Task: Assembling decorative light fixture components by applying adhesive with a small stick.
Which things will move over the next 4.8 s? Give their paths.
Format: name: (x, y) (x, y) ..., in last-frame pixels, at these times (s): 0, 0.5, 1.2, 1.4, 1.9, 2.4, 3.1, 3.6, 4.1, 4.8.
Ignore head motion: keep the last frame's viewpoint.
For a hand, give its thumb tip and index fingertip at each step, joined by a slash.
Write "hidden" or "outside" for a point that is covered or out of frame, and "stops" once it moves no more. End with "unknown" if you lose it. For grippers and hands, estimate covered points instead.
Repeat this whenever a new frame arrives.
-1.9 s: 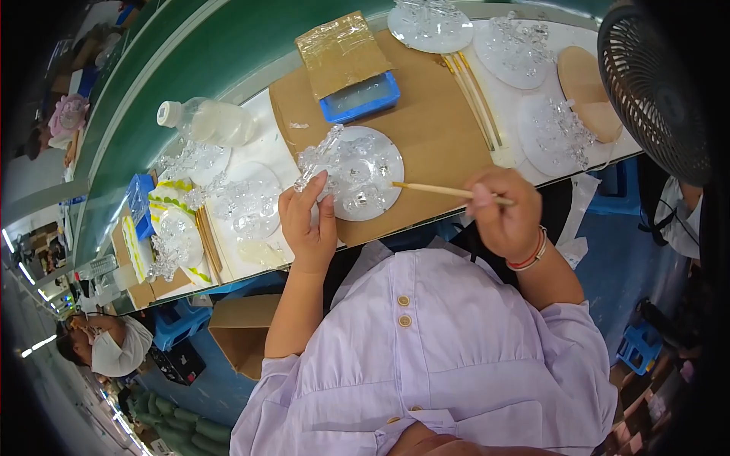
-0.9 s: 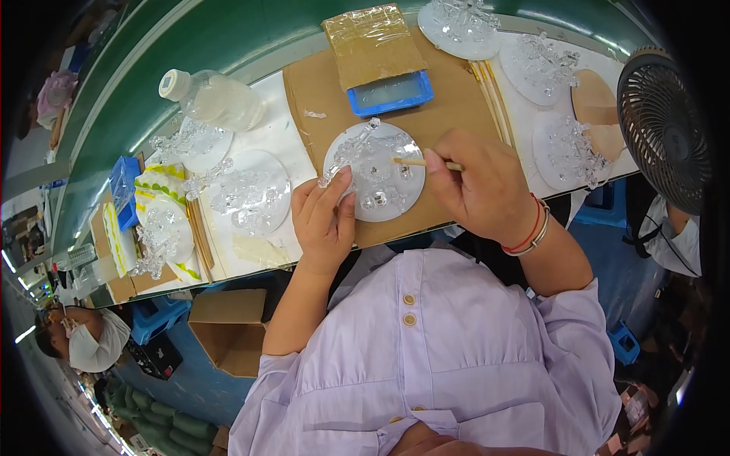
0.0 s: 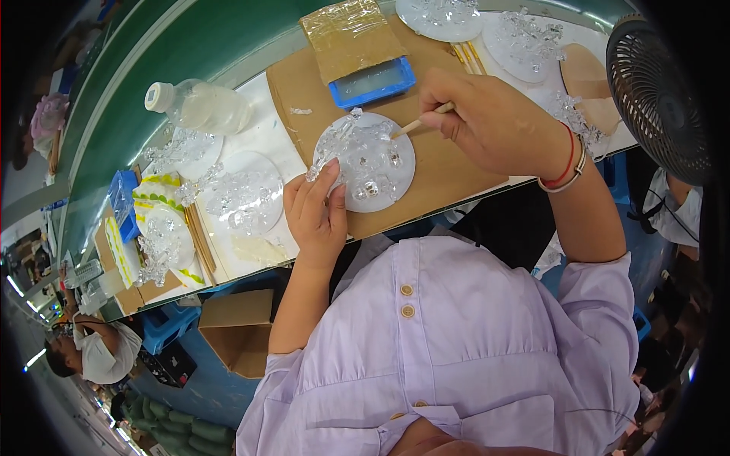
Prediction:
wooden glue brush: (422, 121) (454, 132) (459, 161) (458, 170) (498, 173) (482, 168) (475, 185) (476, 177) (478, 183) (470, 209)
left hand: (340, 185)/(336, 165) (335, 185)/(330, 163) (332, 186)/(326, 165) (332, 185)/(326, 164) (337, 186)/(330, 169) (358, 198)/(346, 175) (355, 199)/(333, 185) (356, 204)/(338, 186) (352, 207)/(329, 202) (361, 208)/(337, 207)
right hand: (429, 119)/(437, 110) (466, 131)/(471, 127) (469, 170)/(474, 166) (470, 181)/(478, 178) (521, 179)/(519, 175) (503, 184)/(499, 174) (495, 193)/(492, 190) (496, 186)/(493, 183) (494, 193)/(493, 188) (481, 216)/(480, 211)

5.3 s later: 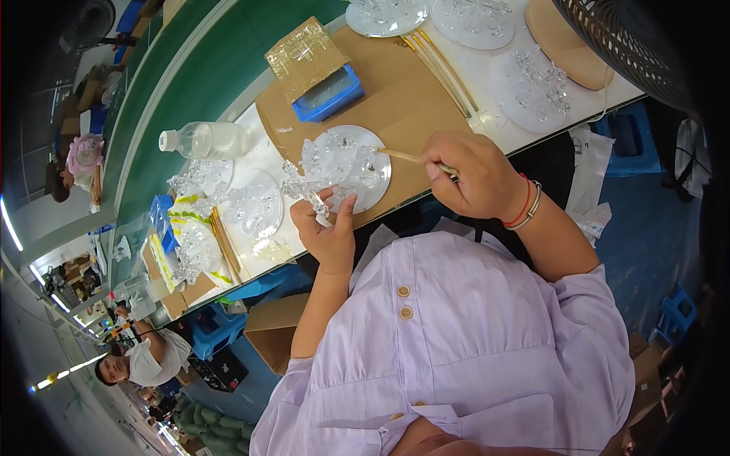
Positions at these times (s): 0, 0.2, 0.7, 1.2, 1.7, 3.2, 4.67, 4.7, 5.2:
wooden glue brush: (417, 160) (421, 177) (448, 139) (362, 62) (350, 69) (420, 163) (416, 152) (416, 154) (416, 173)
left hand: (353, 198)/(329, 198) (353, 195)/(330, 198) (351, 202)/(327, 203) (309, 195)/(305, 168) (312, 208)/(305, 186) unknown
right hand: (434, 164)/(432, 160) (438, 184)/(433, 181) (480, 136)/(472, 135) (361, 48)/(376, 51) (350, 63)/(358, 57) (434, 164)/(438, 162) (427, 152)/(429, 149) (428, 154)/(430, 151) (428, 175)/(431, 170)

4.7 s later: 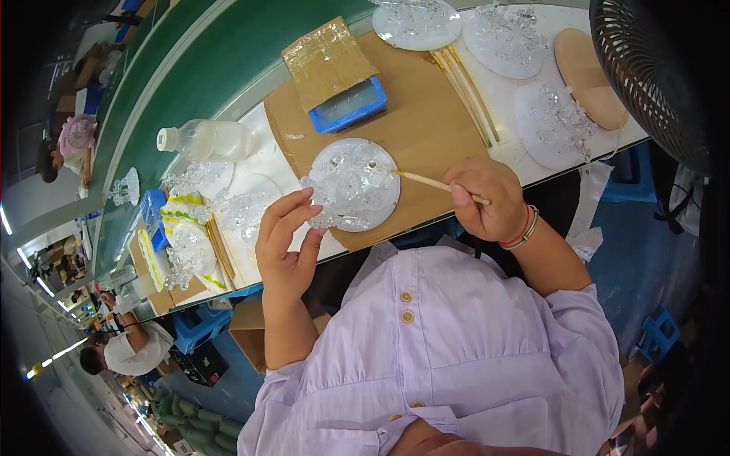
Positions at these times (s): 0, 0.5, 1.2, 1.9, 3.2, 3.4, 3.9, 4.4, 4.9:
wooden glue brush: (441, 186) (439, 206) (441, 208) (438, 178) (426, 206) (429, 203) (431, 202) (429, 197) (416, 228)
left hand: (322, 228)/(319, 208) (328, 228)/(324, 211) (332, 233)/(327, 220) (347, 223)/(335, 216) (357, 221)/(340, 213) (355, 228)/(337, 214) (330, 232)/(318, 213) (329, 230)/(323, 216) (333, 232)/(323, 217)
right hand: (453, 187)/(456, 185) (450, 208)/(456, 205) (453, 209)/(457, 206) (454, 175)/(459, 175) (432, 203)/(442, 205) (436, 200)/(445, 202) (440, 195)/(450, 198) (437, 189)/(447, 193) (421, 226)/(430, 225)

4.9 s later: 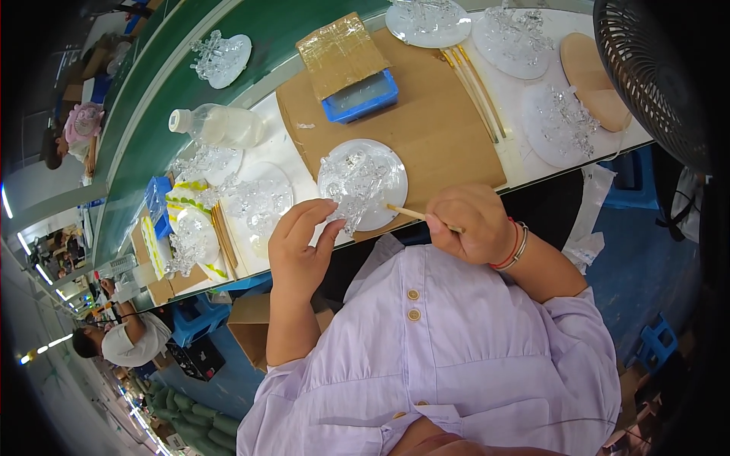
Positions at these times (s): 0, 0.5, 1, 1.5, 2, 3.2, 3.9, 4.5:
wooden glue brush: (423, 217) (466, 95) (410, 79) (417, 75) (420, 72) (444, 69) (428, 73) (466, 160)
clear cross ornament on white disc: (225, 60) (225, 60) (262, 30) outside (137, 233) (190, 283) (182, 275) (181, 278)
left hand: (340, 222)/(331, 206) (361, 217)/(341, 200) (242, 18)/outside outside (101, 288)/(89, 280) (170, 294)/(163, 291) (169, 286)/(156, 284) (365, 227)/(353, 199)
right hand: (429, 215)/(437, 214) (522, 106)/(517, 101) (417, 68)/(429, 67) (424, 64)/(428, 62) (436, 57)/(436, 58) (474, 50)/(472, 56) (457, 56)/(455, 62) (520, 160)/(511, 158)

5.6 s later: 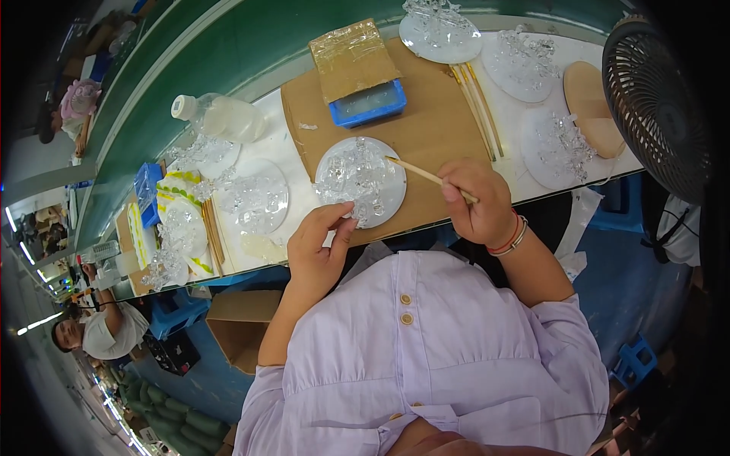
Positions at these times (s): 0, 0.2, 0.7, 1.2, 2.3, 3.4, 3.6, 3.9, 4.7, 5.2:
wooden glue brush: (431, 177) (433, 178) (430, 173) (427, 173) (439, 195) (448, 206) (442, 209) (438, 205) (455, 205) (456, 217)
clear cross ornament on white disc: (360, 182) (360, 183) (361, 183) (362, 183) (364, 184) (367, 185) (368, 185) (370, 185) (379, 191) (379, 192)
left hand: (351, 222)/(348, 205) (351, 222)/(347, 205) (350, 222)/(346, 205) (349, 222)/(345, 205) (354, 222)/(349, 207) (362, 220)/(355, 206) (363, 219)/(356, 205) (362, 219)/(355, 205) (375, 213)/(375, 203) (377, 212)/(377, 203)
right hand: (445, 182)/(446, 178) (447, 183)/(449, 179) (442, 179)/(444, 175) (436, 176)/(439, 173) (451, 201)/(451, 199) (462, 204)/(464, 204) (455, 208)/(457, 208) (448, 204)/(450, 201) (466, 208)/(468, 207) (465, 218)/(467, 217)

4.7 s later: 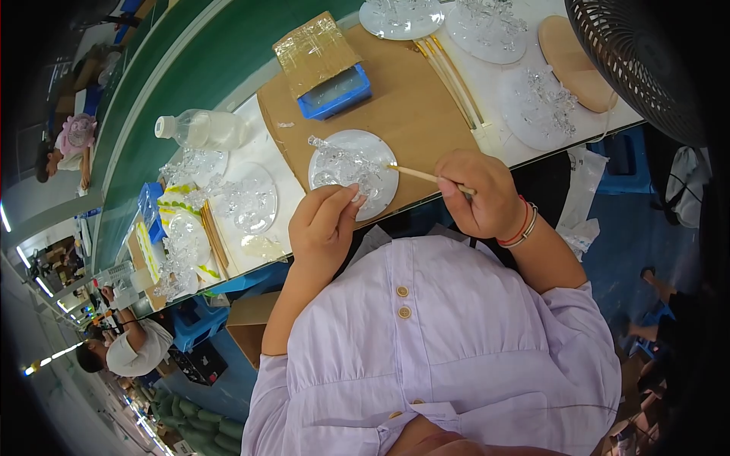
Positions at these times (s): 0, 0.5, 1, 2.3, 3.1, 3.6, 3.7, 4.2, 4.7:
wooden glue brush: (431, 178) (434, 189) (421, 209) (427, 158) (444, 84) (413, 106) (437, 111) (412, 89) (360, 71)
clear cross ornament on white disc: (352, 174) (353, 176) (354, 175) (354, 175) (251, 14) (262, 8) outside outside outside
clear cross ornament on white disc: (245, 198) (245, 198) (245, 198) (245, 198) (245, 198) (245, 198) (245, 198) (246, 207) (333, 175)
left hand: (357, 197)/(354, 188) (359, 196)/(356, 187) (360, 196)/(357, 187) (361, 206)/(350, 190) (183, 3)/(174, 2) outside (262, 6)/outside (213, 206)/(207, 190) (294, 174)/(277, 159)
right hand: (443, 179)/(444, 177) (445, 189)/(445, 188) (432, 206)/(433, 205) (437, 154)/(437, 154) (506, 169)/(506, 135) (470, 172)/(466, 147) (478, 167)/(472, 141) (442, 94)/(444, 89) (363, 64)/(370, 57)

